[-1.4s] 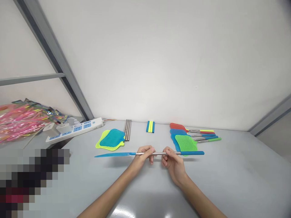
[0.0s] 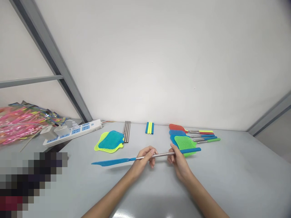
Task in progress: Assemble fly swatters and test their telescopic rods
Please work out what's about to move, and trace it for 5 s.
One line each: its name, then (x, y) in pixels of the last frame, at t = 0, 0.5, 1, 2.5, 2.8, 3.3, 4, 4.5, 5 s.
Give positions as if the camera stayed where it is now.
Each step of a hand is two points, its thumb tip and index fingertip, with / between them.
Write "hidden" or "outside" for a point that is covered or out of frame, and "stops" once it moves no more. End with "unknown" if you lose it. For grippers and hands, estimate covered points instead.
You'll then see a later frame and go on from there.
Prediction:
blue fly swatter with blue grip: (145, 157) (146, 155) (145, 159) (142, 160) (148, 155) (161, 144) (155, 148) stops
left hand: (155, 150)/(158, 156) (153, 148)/(159, 155) (153, 154)/(153, 172) (162, 160)/(160, 163) (161, 158)/(160, 161) (150, 146)/(152, 149) (154, 151)/(156, 152) (157, 152)/(157, 154) (157, 154)/(160, 157)
right hand: (173, 145)/(175, 159) (171, 147)/(172, 161) (165, 155)/(170, 169) (163, 152)/(162, 166) (170, 149)/(169, 160) (179, 146)/(179, 153) (175, 147)/(175, 158) (176, 146)/(177, 157) (177, 145)/(178, 159)

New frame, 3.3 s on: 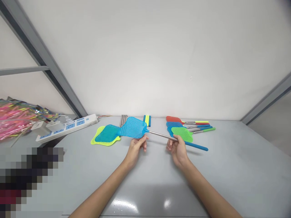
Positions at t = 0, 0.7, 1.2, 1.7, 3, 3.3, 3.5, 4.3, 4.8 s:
blue fly swatter with blue grip: (157, 134) (151, 138) (150, 138) (151, 137) (149, 141) (149, 140) (148, 141) (141, 149) (143, 150)
left hand: (146, 137)/(149, 139) (150, 141)/(152, 143) (152, 142)/(153, 144) (153, 144)/(156, 147) (154, 146)/(160, 144) (142, 136)/(154, 136) (143, 136)/(153, 139) (150, 143)/(156, 147) (151, 145)/(158, 150)
right hand: (174, 135)/(174, 142) (171, 137)/(171, 146) (172, 136)/(173, 145) (172, 135)/(173, 147) (169, 137)/(170, 148) (169, 137)/(169, 148) (168, 138)/(168, 149) (163, 141)/(165, 155) (160, 144)/(163, 160)

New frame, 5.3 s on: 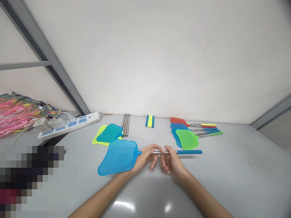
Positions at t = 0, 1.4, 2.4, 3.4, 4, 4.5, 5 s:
blue fly swatter with blue grip: (146, 153) (146, 152) (159, 141) (170, 143) (170, 150) (169, 151) (170, 153)
left hand: (156, 148)/(163, 152) (158, 148)/(164, 152) (157, 146)/(160, 147) (147, 139)/(150, 139) (153, 146)/(155, 146) (155, 147)/(156, 147) (156, 148)/(157, 148)
right hand: (165, 146)/(165, 165) (172, 140)/(173, 151) (181, 138)/(184, 146) (195, 133)/(200, 139) (193, 139)/(197, 149) (190, 141)/(193, 150) (186, 143)/(189, 152)

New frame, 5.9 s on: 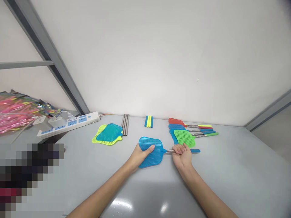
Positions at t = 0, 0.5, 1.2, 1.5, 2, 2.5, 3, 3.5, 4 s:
blue fly swatter with blue grip: (168, 151) (165, 144) (162, 144) (162, 144) (162, 144) (161, 142) (158, 140) stops
left hand: (154, 146)/(154, 144) (150, 140)/(152, 139) (147, 138)/(149, 139) (146, 137)/(147, 138) (145, 136)/(145, 138) (139, 133)/(141, 134) (137, 133)/(137, 132) stops
right hand: (182, 143)/(185, 151) (187, 138)/(186, 137) (185, 139)/(186, 137) (185, 141)/(188, 138) (185, 141)/(189, 138) (184, 140)/(187, 138) (183, 138)/(187, 137) (183, 138)/(184, 137) (182, 139)/(184, 138)

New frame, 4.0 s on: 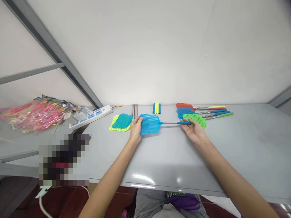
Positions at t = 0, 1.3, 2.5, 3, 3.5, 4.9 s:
blue fly swatter with blue grip: (165, 123) (164, 120) (211, 117) hidden hidden (198, 112)
blue mesh swatter head: (122, 121) (122, 121) (123, 118) (123, 113) (143, 119) (146, 121)
green fly swatter: (205, 119) (205, 119) (205, 119) hidden hidden (198, 111)
left hand: (144, 117)/(144, 117) (142, 118)/(142, 116) (128, 120)/(117, 116) (119, 113)/(118, 111) (139, 117)/(139, 116) (141, 118)/(143, 118)
right hand: (190, 121)/(191, 119) (185, 119)/(189, 117) (237, 110)/(237, 109) unknown

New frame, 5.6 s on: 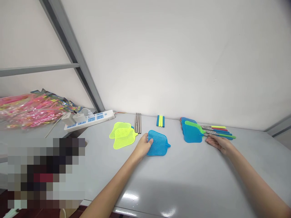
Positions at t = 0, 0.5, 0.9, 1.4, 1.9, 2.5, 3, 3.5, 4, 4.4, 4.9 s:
blue mesh swatter head: (157, 144) (154, 140) (131, 135) (130, 139) (131, 147) (132, 146) (132, 139) (142, 135) stops
telescopic metal rod: (140, 124) (140, 124) (140, 124) (140, 124) (144, 122) (158, 128) (174, 141) (181, 138) (181, 135) (179, 138) (179, 139)
left hand: (155, 138)/(155, 137) (151, 136)/(152, 134) (127, 129)/(128, 131) (125, 130)/(127, 135) (130, 136)/(128, 143) (132, 130)/(133, 132) (130, 126)/(129, 131) (133, 126)/(134, 131) (135, 126)/(137, 130) stops
right hand: (209, 136)/(209, 136) (210, 135)/(210, 136) (170, 136)/(170, 140) (149, 128)/(147, 129) (146, 131)/(148, 127) (162, 136)/(165, 138) (180, 148)/(183, 151) (194, 146)/(191, 146) (194, 145)/(190, 145) stops

